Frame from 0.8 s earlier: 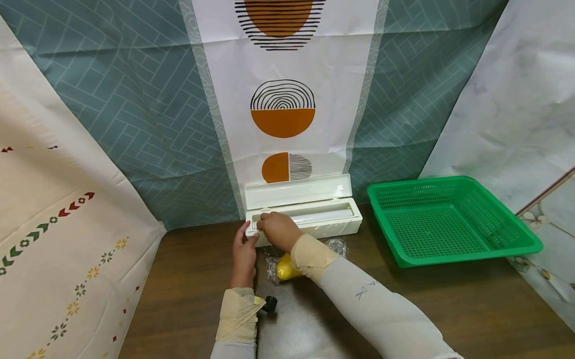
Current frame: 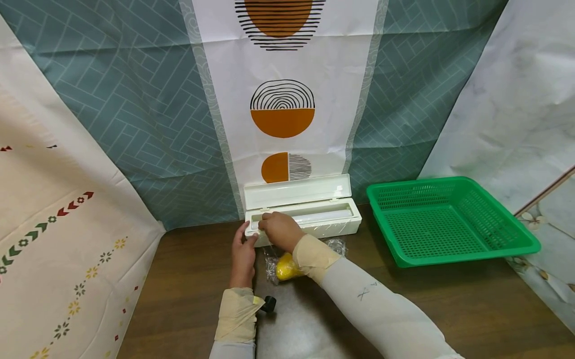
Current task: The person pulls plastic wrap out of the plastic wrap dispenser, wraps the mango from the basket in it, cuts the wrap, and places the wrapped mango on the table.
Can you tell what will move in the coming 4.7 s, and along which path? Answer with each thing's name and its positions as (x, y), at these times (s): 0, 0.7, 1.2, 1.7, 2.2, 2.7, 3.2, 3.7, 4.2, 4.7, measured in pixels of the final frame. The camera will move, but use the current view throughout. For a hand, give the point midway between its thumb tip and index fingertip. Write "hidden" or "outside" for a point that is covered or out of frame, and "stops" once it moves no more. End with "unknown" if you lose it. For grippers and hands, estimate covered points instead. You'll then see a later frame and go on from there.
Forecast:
small white slide cutter of the wrap dispenser: (261, 226) (265, 225) (266, 226) (266, 225) (267, 225) (269, 225) (269, 226) stops

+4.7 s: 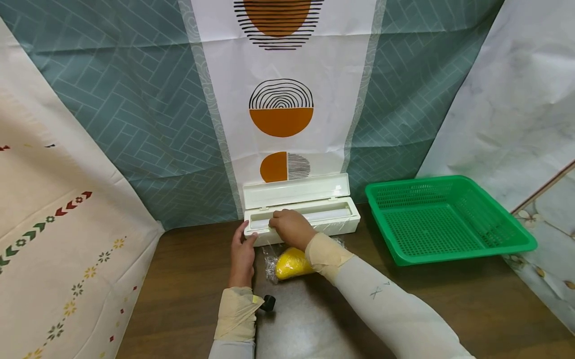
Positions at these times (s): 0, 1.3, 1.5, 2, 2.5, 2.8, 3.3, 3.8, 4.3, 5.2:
small white slide cutter of the wrap dispenser: (272, 224) (278, 224) (278, 224) (277, 224) (278, 223) (279, 223) (280, 223) (282, 223) (284, 224) (287, 223)
right hand: (270, 227) (277, 227) (277, 227) (279, 228) (277, 227) (279, 228) (281, 228) (280, 229) (281, 229) (285, 227)

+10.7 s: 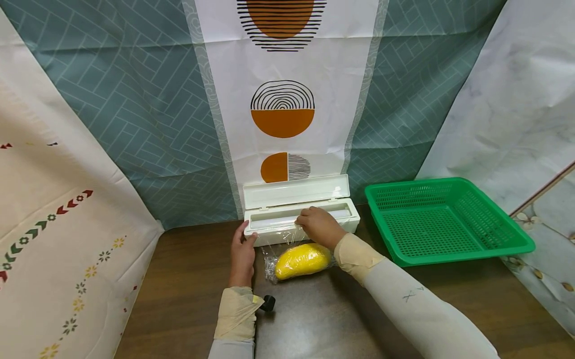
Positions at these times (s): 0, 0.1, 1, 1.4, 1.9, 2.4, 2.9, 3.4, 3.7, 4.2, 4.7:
small white slide cutter of the wrap dispenser: (298, 221) (298, 221) (300, 221) (301, 221) (302, 221) (304, 221) (304, 221) (307, 220) stops

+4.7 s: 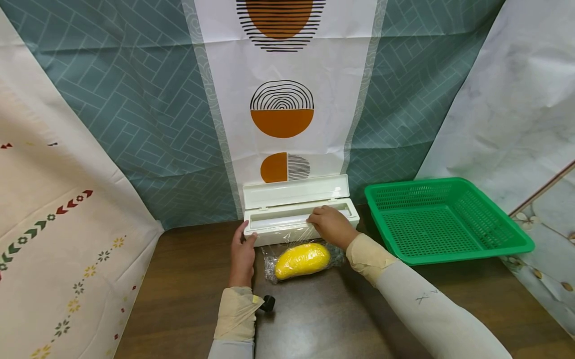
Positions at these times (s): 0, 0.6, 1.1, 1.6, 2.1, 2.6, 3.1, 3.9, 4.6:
small white slide cutter of the wrap dispenser: (310, 220) (311, 220) (313, 220) (315, 220) (316, 219) (317, 219) (319, 219) stops
right hand: (306, 224) (308, 223) (310, 223) (312, 223) (313, 223) (315, 223) (316, 223) (318, 222) (321, 222)

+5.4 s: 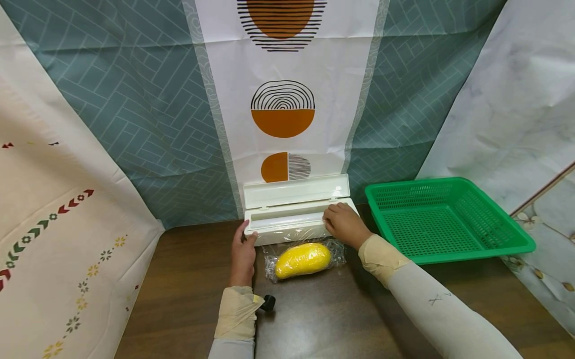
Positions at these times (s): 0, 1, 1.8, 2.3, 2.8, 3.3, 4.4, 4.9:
small white slide cutter of the wrap dispenser: (326, 217) (328, 217) (331, 218) (333, 217) (335, 216) (337, 216) stops
right hand: (323, 221) (325, 221) (328, 221) (331, 221) (333, 220) (334, 220) stops

